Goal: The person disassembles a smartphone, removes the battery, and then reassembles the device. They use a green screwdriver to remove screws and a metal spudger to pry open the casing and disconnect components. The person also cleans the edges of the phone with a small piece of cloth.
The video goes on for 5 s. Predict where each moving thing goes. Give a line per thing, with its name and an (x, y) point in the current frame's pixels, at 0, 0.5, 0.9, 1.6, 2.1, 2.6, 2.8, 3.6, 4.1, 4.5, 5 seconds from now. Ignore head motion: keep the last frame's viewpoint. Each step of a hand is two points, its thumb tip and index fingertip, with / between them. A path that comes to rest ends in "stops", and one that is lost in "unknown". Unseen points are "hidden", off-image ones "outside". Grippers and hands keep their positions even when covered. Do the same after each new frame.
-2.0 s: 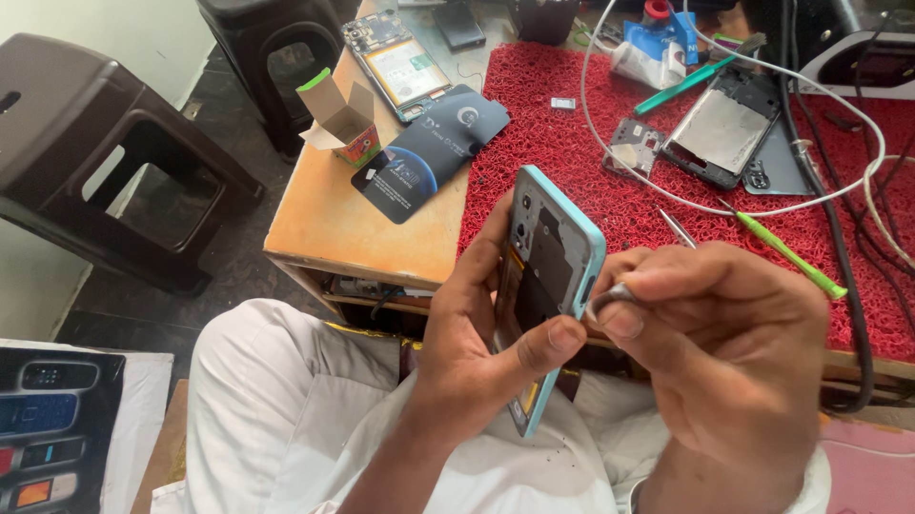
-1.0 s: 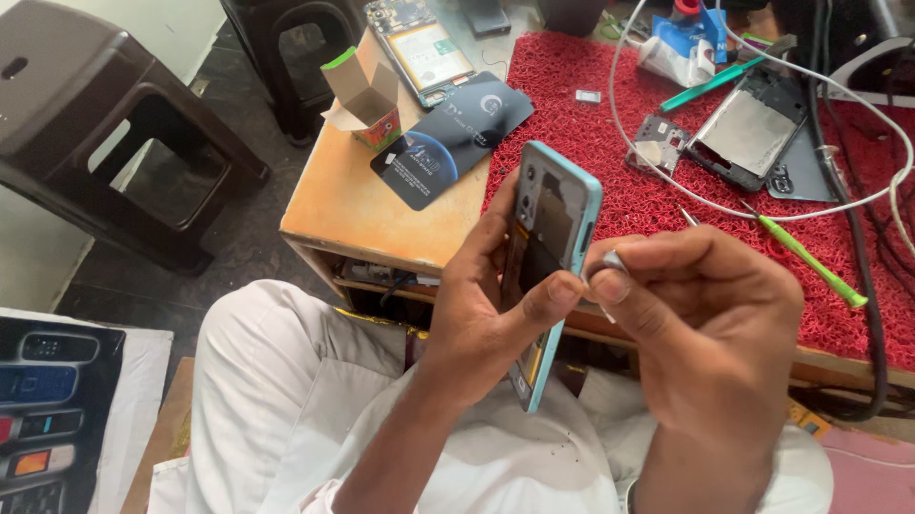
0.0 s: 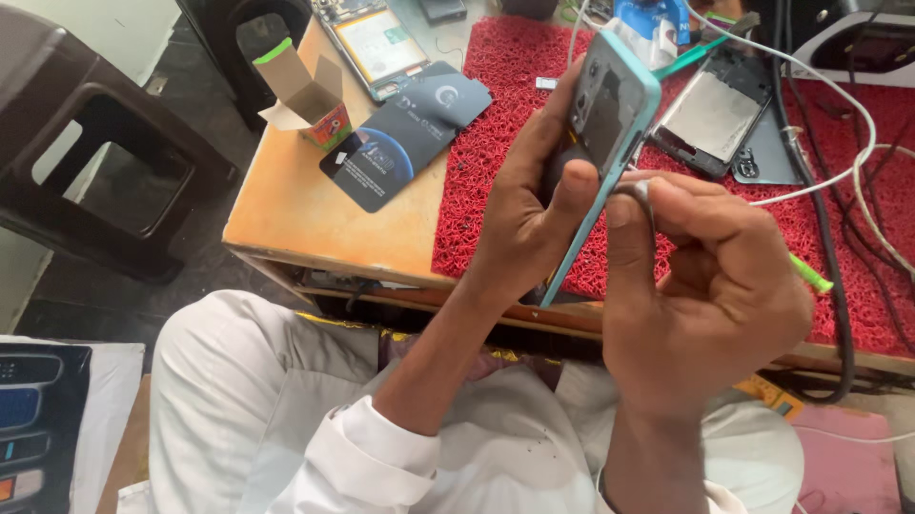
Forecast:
teal smartphone with exposed battery: (600, 154) (596, 160) (583, 156) (585, 151) (570, 153) (572, 150) (570, 149) (553, 152) (554, 151) (546, 150) (546, 150)
small thin metal blade: (636, 190) (631, 180) (601, 191) (592, 191) (578, 206) (570, 205) (577, 205) (548, 214) (553, 230) (541, 235) (551, 246)
left hand: (592, 175)/(571, 76) (583, 145)/(582, 70) (567, 130)/(587, 72) (573, 125)/(584, 67) (547, 118)/(576, 68) (558, 116)/(575, 66) (545, 117)/(572, 70) (522, 107)/(567, 58) (519, 104)/(572, 86) (517, 96)/(554, 133) (515, 99)/(564, 124)
right hand: (624, 197)/(661, 197) (627, 193)/(657, 175) (600, 208)/(623, 191) (588, 209)/(613, 194) (581, 215)/(596, 197) (571, 216)/(588, 197) (580, 214)/(597, 198) (552, 229)/(566, 209) (563, 244)/(570, 216) (545, 245)/(553, 219) (561, 258)/(565, 234)

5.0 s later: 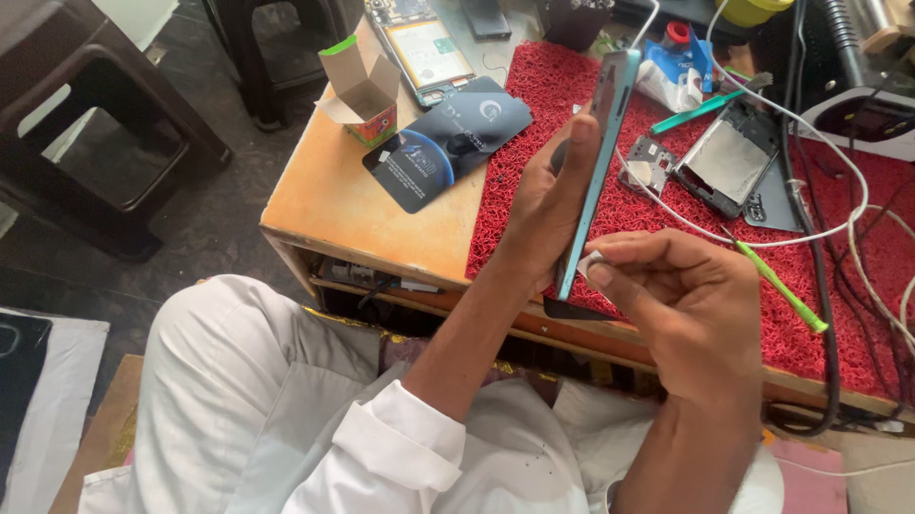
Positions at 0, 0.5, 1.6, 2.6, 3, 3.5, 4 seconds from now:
small thin metal blade: (589, 263) (580, 269) (579, 278) (571, 284) stops
left hand: (582, 122)/(613, 151) (578, 120)/(595, 162) stops
right hand: (598, 275)/(605, 253) (583, 282)/(590, 259) (580, 289)/(585, 275) stops

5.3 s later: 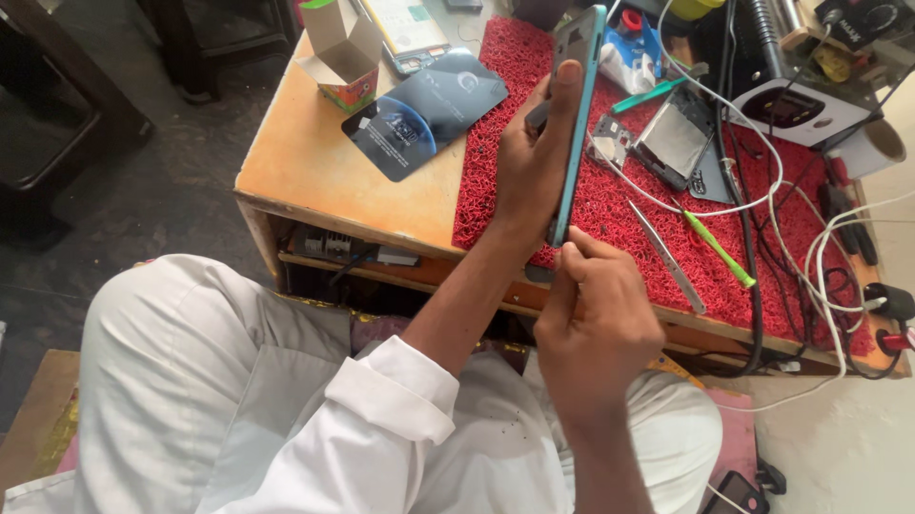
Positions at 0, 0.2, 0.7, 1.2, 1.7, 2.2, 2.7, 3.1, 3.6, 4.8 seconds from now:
small thin metal blade: hidden hidden (583, 233) (622, 218) (658, 217) (633, 222) (632, 226) (624, 233) (613, 238) hidden
left hand: (567, 86)/(588, 115) (560, 79)/(585, 116) (565, 77)/(579, 119) (550, 56)/(563, 123) (543, 53)/(549, 129) (546, 54)/(549, 127) (558, 58)/(556, 128) (570, 60)/(557, 138) (573, 66)/(561, 137) (565, 67)/(563, 138)
right hand: (562, 249)/(568, 256) (571, 251)/(579, 239) (584, 247)/(593, 228) (601, 235)/(615, 215) (605, 227)/(628, 215) (597, 235)/(610, 219) (600, 238)/(605, 222) (590, 246)/(594, 221) (585, 249)/(588, 229) (574, 251)/(580, 240)

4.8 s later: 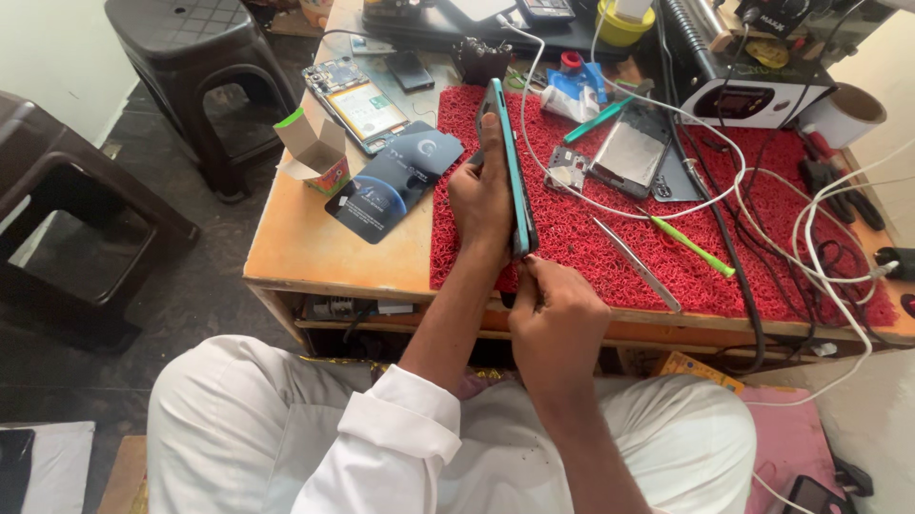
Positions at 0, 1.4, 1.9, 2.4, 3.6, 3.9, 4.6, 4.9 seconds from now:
teal smartphone with exposed battery: (512, 167) (518, 170) (485, 165) (499, 171) (539, 181) (540, 174) (544, 169) (527, 173)
small thin metal blade: hidden hidden (527, 260) (571, 285) stops
left hand: (490, 121)/(510, 175) (506, 122)/(501, 185) (461, 117)/(506, 158) (462, 137)/(501, 165) (542, 178)/(491, 85) (543, 171)/(485, 83) (543, 166)/(493, 89) (529, 156)/(484, 84)
right hand: (528, 272)/(531, 262) (519, 274)/(513, 260) (525, 263)/(526, 249) (524, 237)/(543, 220) (559, 169)/(563, 114) (544, 163)/(565, 108) (563, 165)/(595, 114) (546, 153)/(569, 112)

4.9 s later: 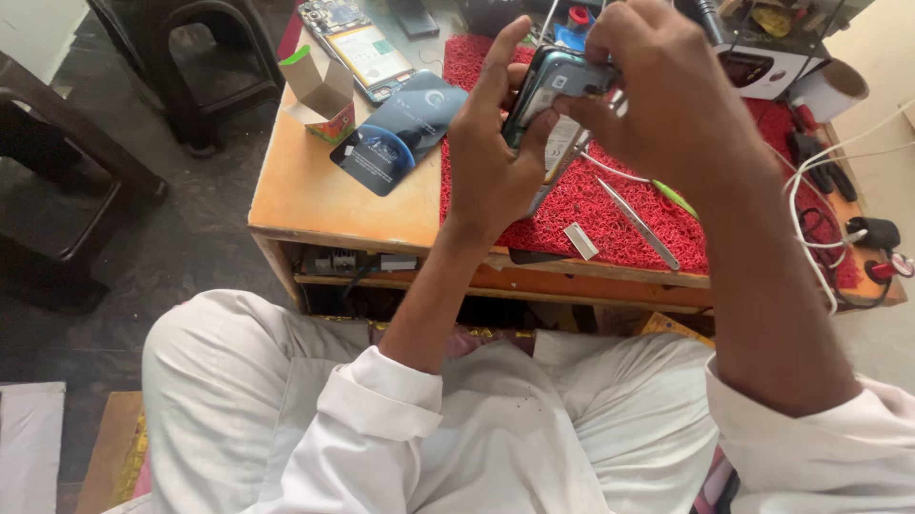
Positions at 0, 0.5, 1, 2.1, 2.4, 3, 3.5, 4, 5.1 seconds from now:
teal smartphone with exposed battery: (555, 121) (556, 142) (561, 127) (558, 125) (559, 124) (534, 155) (519, 165) (492, 167) (478, 165)
lime green screwdriver: (676, 198) (676, 198) (676, 198) (676, 198) (676, 198) (676, 198) (676, 198) (676, 198) (705, 190)
left hand: (555, 105)/(520, 21) (552, 123)/(524, 25) (548, 124)/(523, 47) (545, 121)/(521, 36) (545, 120)/(523, 35) (532, 112)/(512, 52) (515, 123)/(495, 80) (476, 132)/(412, 75) (454, 129)/(425, 86)
right hand: (574, 101)/(604, 57) (572, 110)/(632, 52) (557, 143)/(615, 108) (550, 153)/(578, 151) (549, 156)/(574, 152) (595, 183)/(588, 145) (577, 186)/(568, 152) (661, 205)/(678, 189) (699, 217)/(714, 214)

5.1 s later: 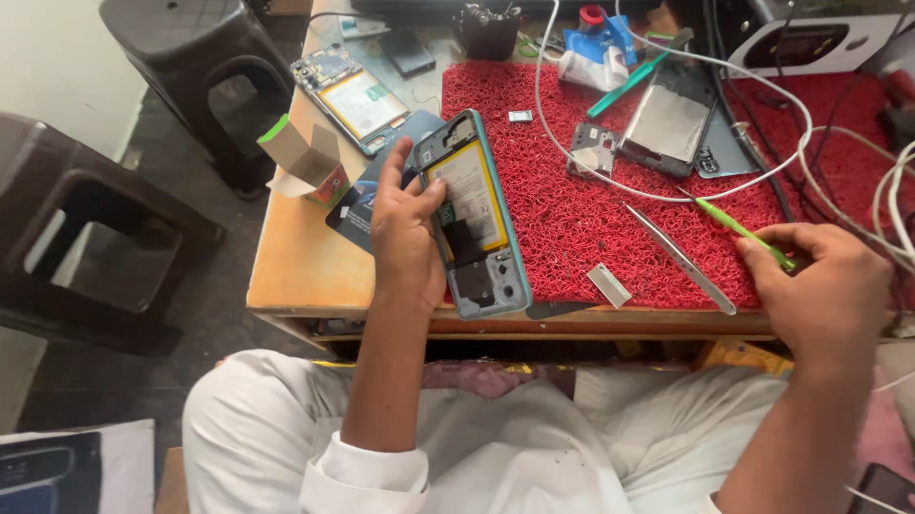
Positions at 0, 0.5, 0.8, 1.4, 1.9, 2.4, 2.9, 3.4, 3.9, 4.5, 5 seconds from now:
lime green screwdriver: (739, 230) (841, 204) (575, 219) (433, 225) (439, 234) (454, 234) (453, 233) (421, 235) (391, 250) (460, 244) (460, 236)
left hand: (438, 182)/(408, 137) (456, 184)/(398, 128) (452, 175)/(392, 119) (445, 175)/(391, 120) (447, 177)/(390, 121) (446, 174)/(385, 118) (444, 172)/(384, 118) (447, 174)/(390, 120) stops
right hand: (746, 245)/(766, 240) (839, 221)/(845, 210) (626, 213)/(648, 158) (540, 198)/(565, 166) (540, 212)/(565, 208) (541, 221)/(568, 212) (541, 190)/(591, 199) (531, 198)/(523, 165) (527, 213)/(512, 176) (555, 197)/(555, 178) (578, 189)/(571, 160)

